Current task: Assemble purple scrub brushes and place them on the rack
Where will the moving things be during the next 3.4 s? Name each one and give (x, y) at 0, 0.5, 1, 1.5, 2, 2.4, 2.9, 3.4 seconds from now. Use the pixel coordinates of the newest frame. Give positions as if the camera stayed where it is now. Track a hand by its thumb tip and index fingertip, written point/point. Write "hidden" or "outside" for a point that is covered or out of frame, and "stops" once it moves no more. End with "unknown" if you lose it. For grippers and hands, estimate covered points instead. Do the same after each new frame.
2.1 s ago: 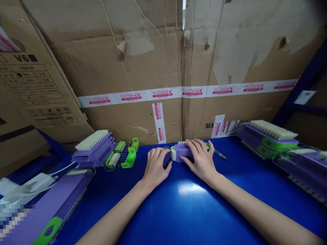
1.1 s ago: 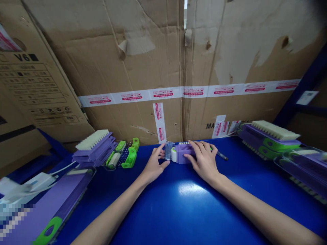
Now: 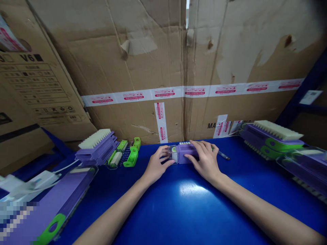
purple scrub brush: (191, 152) (190, 153) (189, 154) (186, 156) (191, 164) (192, 168) (195, 168) (193, 171)
clear plastic cap: (171, 154) (172, 155) (172, 157) (168, 158) (168, 161) (167, 161) (173, 166) hidden
left hand: (174, 161)/(169, 148) (175, 161)/(170, 148) (176, 164)/(171, 150) (179, 166)/(172, 151) (178, 167)/(172, 154) (176, 167)/(172, 155) (175, 165)/(178, 160) (180, 166)/(175, 155)
right hand: (187, 153)/(190, 141) (186, 154)/(189, 141) (187, 154)/(189, 142) (182, 157)/(184, 146) (184, 162)/(184, 148) (187, 162)/(187, 146) (194, 165)/(191, 148) (193, 167)/(190, 151)

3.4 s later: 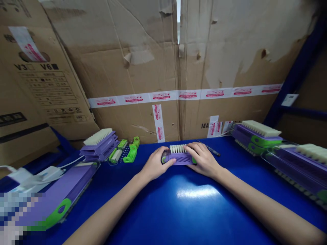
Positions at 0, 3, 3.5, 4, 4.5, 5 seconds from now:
purple scrub brush: (180, 156) (43, 189) stops
purple scrub brush: (100, 141) (100, 141) (104, 138) (117, 135) (132, 131) (180, 156)
left hand: (174, 160)/(170, 151) (98, 134)/(75, 123) (112, 138)/(94, 131) unknown
right hand: (186, 162)/(183, 147) (181, 165)/(177, 152) (181, 165)/(177, 153) (181, 165)/(176, 152) (181, 164)/(177, 152) (181, 165)/(184, 142)

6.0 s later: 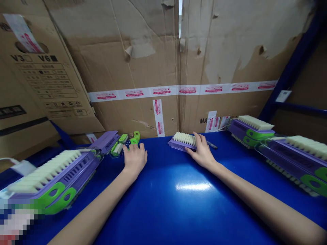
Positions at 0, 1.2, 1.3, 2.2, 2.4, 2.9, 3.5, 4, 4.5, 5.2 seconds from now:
purple scrub brush: (184, 142) (180, 146) (180, 146) (180, 145) (180, 145) (179, 146) (176, 149) (174, 153) (173, 155) (173, 156)
green plastic end cap: (133, 144) (151, 145) (151, 145) (159, 147) (161, 148) (163, 150) (157, 154) (155, 158) (155, 160) hidden
left hand: (146, 150)/(142, 148) (153, 152)/(147, 146) (153, 151)/(148, 146) (153, 155)/(158, 147) (158, 156)/(162, 151) (163, 157)/(165, 149) (163, 160)/(162, 143) (158, 162)/(162, 144) (159, 163)/(162, 146) (163, 164)/(167, 146)
right hand: (187, 147)/(192, 132) (185, 150)/(185, 137) (185, 150)/(186, 136) (184, 151)/(188, 135) (183, 152)/(188, 135) (184, 153)/(187, 134) (183, 159)/(183, 137) (190, 156)/(180, 145) (190, 156)/(180, 149) (190, 158)/(180, 149)

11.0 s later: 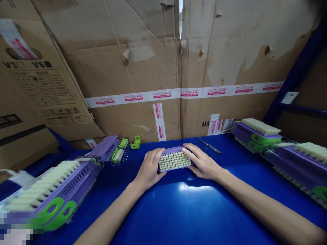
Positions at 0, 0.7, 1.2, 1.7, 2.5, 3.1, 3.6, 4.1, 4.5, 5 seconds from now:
left hand: (164, 167)/(166, 150) (164, 167)/(165, 149) (165, 167)/(165, 148) (165, 167)/(165, 148) (170, 174)/(164, 149) stops

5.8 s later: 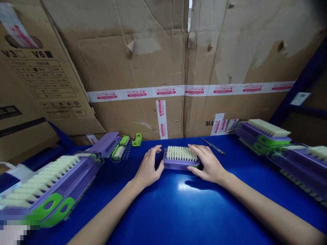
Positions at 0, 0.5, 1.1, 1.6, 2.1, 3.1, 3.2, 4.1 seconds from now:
purple scrub brush: (182, 157) (183, 154) (183, 153) (183, 153) (183, 153) (183, 153) (183, 153) (188, 148)
small metal spring: hidden hidden hidden hidden (128, 133) (127, 135) (128, 134) (139, 164)
left hand: (162, 160)/(161, 146) (159, 156)/(160, 148) (131, 152)/(133, 150) (130, 152)/(133, 151) (131, 147)/(133, 148) (129, 146)/(132, 146) (129, 144)/(131, 145) (135, 143)/(136, 137)
right hand: (189, 166)/(188, 145) (190, 160)/(188, 143) (191, 159)/(189, 142) (191, 159)/(188, 142) (191, 160)/(188, 141) (191, 159)/(188, 142) (191, 160)/(189, 142) (193, 154)/(194, 137)

